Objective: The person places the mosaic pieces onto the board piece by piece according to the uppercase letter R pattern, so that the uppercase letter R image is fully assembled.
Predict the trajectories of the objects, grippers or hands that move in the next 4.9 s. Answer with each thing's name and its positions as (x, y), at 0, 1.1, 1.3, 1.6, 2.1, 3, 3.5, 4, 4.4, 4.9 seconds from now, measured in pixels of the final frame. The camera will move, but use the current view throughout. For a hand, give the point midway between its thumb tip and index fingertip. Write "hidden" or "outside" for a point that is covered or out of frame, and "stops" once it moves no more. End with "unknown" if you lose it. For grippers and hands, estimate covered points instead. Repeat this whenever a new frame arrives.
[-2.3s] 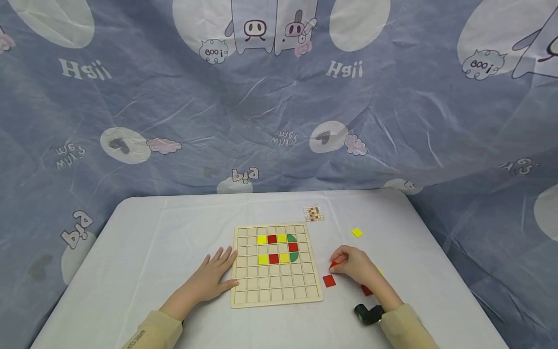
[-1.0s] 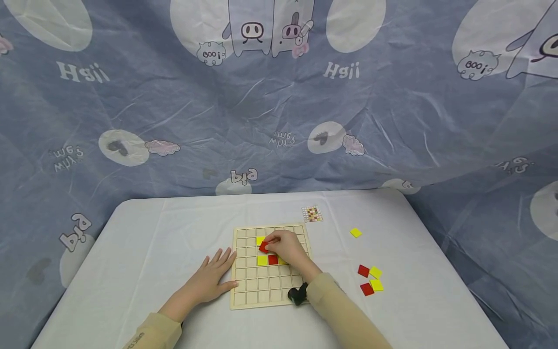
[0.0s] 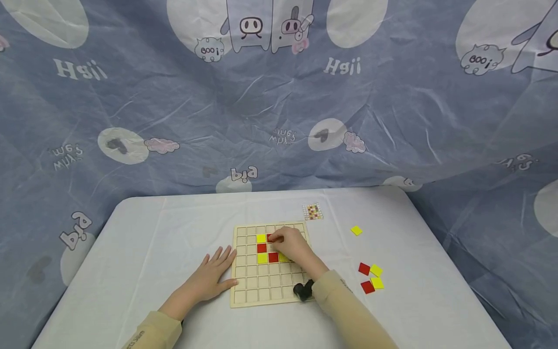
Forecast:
red square tile: (364, 269) (364, 269) (364, 268) (363, 266) (336, 251) (264, 265) (261, 269) stops
right hand: (276, 244) (365, 268) (368, 270) (366, 268) (338, 252) (270, 264) (267, 268) (285, 259) (343, 250) (375, 268)

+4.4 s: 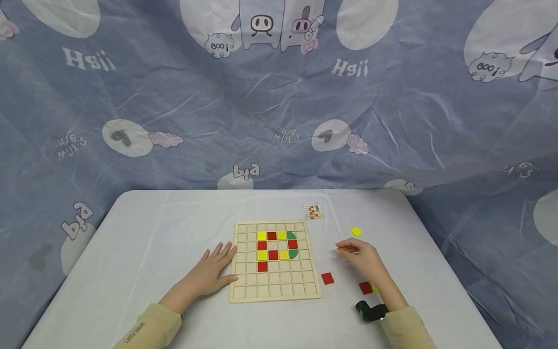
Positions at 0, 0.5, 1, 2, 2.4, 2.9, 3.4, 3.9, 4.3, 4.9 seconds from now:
yellow square tile: (374, 273) (374, 273) (373, 274) (300, 259) (268, 271) (262, 277) stops
right hand: (343, 250) (375, 269) (377, 273) (304, 261) (275, 270) (267, 276) (271, 275) (317, 265) (332, 277) (333, 281)

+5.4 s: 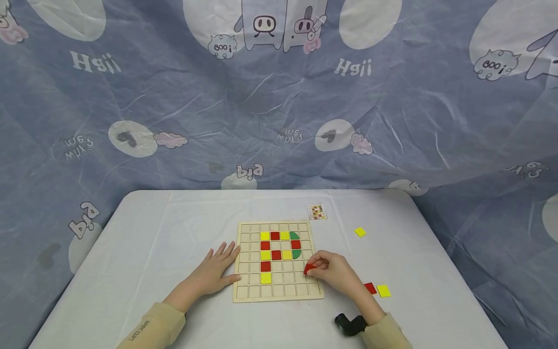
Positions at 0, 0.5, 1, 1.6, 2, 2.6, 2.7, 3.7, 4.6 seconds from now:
red square tile: (310, 269) (271, 283) (266, 290) stops
yellow square tile: (384, 291) (384, 291) (384, 291) (384, 291) (384, 291) (384, 291) (384, 291) (371, 278) (281, 264)
right hand: (314, 271) (276, 283) (271, 290) (273, 287) (304, 271) (370, 274) (379, 280) (374, 280) (287, 261)

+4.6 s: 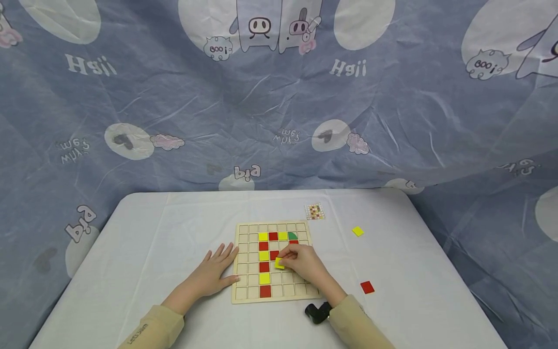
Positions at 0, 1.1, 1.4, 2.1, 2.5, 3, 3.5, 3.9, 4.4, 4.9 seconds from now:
red square tile: (367, 287) (367, 287) (367, 287) (367, 287) (366, 286) (350, 275) (302, 267) (288, 274) stops
right hand: (285, 261) (295, 262) (327, 260) (369, 282) (371, 289) (355, 278) (307, 269) (293, 274) stops

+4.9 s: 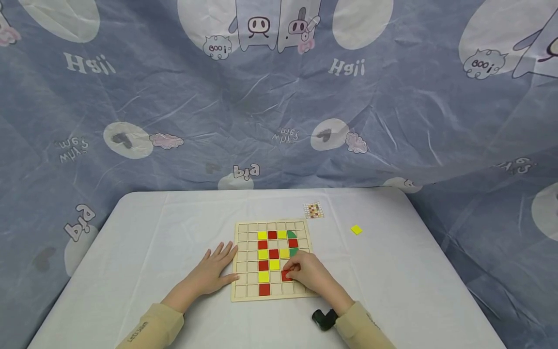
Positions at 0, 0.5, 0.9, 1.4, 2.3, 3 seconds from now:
yellow square tile: (357, 230) (357, 230) (357, 230) (357, 229) (329, 242) (302, 283)
right hand: (291, 273) (323, 243) (360, 227) (364, 230) (336, 242) (308, 281)

